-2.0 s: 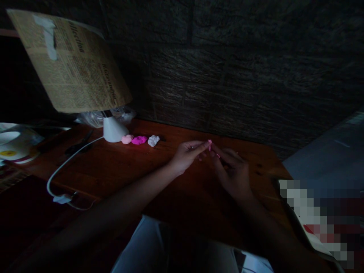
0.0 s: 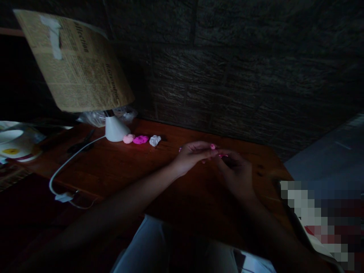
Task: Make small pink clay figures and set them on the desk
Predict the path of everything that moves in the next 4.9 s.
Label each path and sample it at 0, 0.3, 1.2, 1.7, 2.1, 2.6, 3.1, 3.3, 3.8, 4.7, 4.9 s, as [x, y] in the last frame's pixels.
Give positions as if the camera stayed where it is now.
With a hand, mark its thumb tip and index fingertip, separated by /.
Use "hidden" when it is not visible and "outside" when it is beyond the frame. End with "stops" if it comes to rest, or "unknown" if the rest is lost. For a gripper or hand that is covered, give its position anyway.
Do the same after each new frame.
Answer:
left hand: [219, 153]/[217, 149] [218, 152]/[217, 150] [217, 152]/[214, 149] [218, 153]/[216, 150] [217, 152]/[215, 150] [219, 157]/[216, 157] [213, 155]/[212, 153] [211, 152]/[209, 153] [211, 153]/[211, 154] stops
right hand: [213, 155]/[212, 154] [214, 154]/[214, 152] [214, 154]/[213, 153] [214, 154]/[213, 153] [212, 154]/[212, 153] [218, 151]/[215, 146] [232, 147]/[230, 145] [231, 149]/[228, 147] [224, 152]/[220, 152] stops

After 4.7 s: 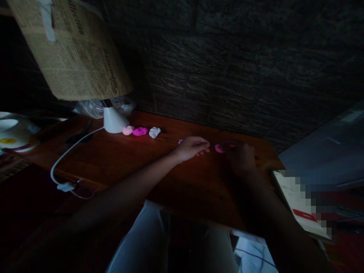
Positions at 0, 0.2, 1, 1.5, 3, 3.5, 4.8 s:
left hand: [211, 145]/[210, 147] [211, 145]/[210, 146] [210, 145]/[211, 146] [210, 144]/[211, 146] [216, 151]/[216, 149] stops

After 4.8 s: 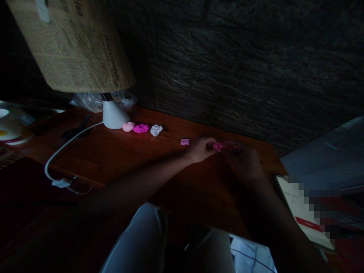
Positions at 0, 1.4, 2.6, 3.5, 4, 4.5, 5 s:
left hand: [218, 152]/[220, 149] [216, 151]/[220, 147] [223, 146]/[221, 142] stops

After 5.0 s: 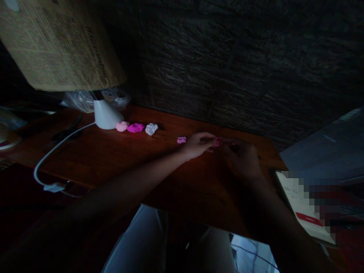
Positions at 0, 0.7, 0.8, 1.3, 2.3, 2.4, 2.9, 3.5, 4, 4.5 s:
left hand: [219, 141]/[218, 140] [219, 140]/[218, 139] [219, 140]/[218, 139] [220, 141]/[217, 139] [219, 141]/[217, 140] [219, 141]/[217, 140] [219, 141]/[217, 140] [215, 135]/[216, 139] stops
right hand: [221, 143]/[216, 141] [220, 142]/[216, 141] [221, 141]/[216, 140] [220, 140]/[217, 140] [219, 143]/[217, 141] [219, 143]/[216, 140] [218, 143]/[216, 140] [225, 141]/[225, 137] [214, 147]/[216, 138] [215, 147]/[216, 140]

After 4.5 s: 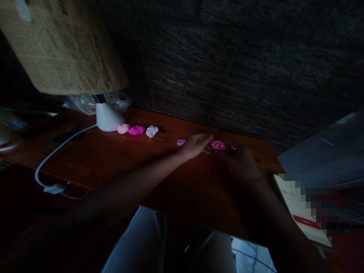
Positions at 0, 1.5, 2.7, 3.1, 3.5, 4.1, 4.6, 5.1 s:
pink clay rose: [218, 145] [243, 136] [237, 151] stops
left hand: [214, 136]/[214, 141] [212, 147]/[214, 140] [213, 151]/[215, 147] [207, 143]/[210, 139] [209, 145]/[211, 142] [209, 146]/[211, 144] [195, 143]/[192, 136] [192, 143]/[190, 139]
right hand: [215, 150]/[215, 144] [239, 141]/[238, 136] [236, 157]/[236, 151] [238, 157]/[235, 152] [235, 157]/[234, 155] [235, 157]/[235, 151] [235, 157]/[234, 154] [236, 153]/[234, 149]

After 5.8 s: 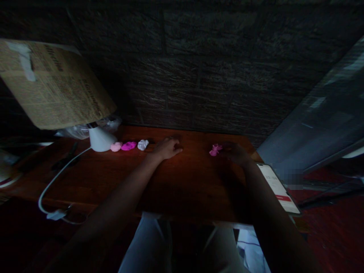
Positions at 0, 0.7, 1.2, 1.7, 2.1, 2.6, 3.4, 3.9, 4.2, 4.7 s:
pink clay rose: [219, 148] [220, 148] [226, 152] [222, 155] stops
small pink clay lump: hidden hidden hidden hidden hidden hidden hidden [177, 149] [185, 152] [189, 153]
left hand: [181, 149]/[179, 147] [181, 150]/[179, 146] [181, 150]/[179, 146] [182, 150]/[179, 146] [181, 150]/[179, 146] [181, 150]/[179, 146] [182, 150]/[179, 146] [177, 153]/[178, 152] [187, 159]/[191, 155] [188, 160]/[190, 151]
right hand: [219, 153]/[216, 149] [218, 150]/[218, 150] [227, 155]/[226, 156] [223, 158]/[219, 154] [225, 160]/[219, 154] [224, 159]/[219, 153] [221, 160]/[219, 151] [213, 140]/[214, 143] [188, 154]/[188, 152] [190, 154]/[187, 155]

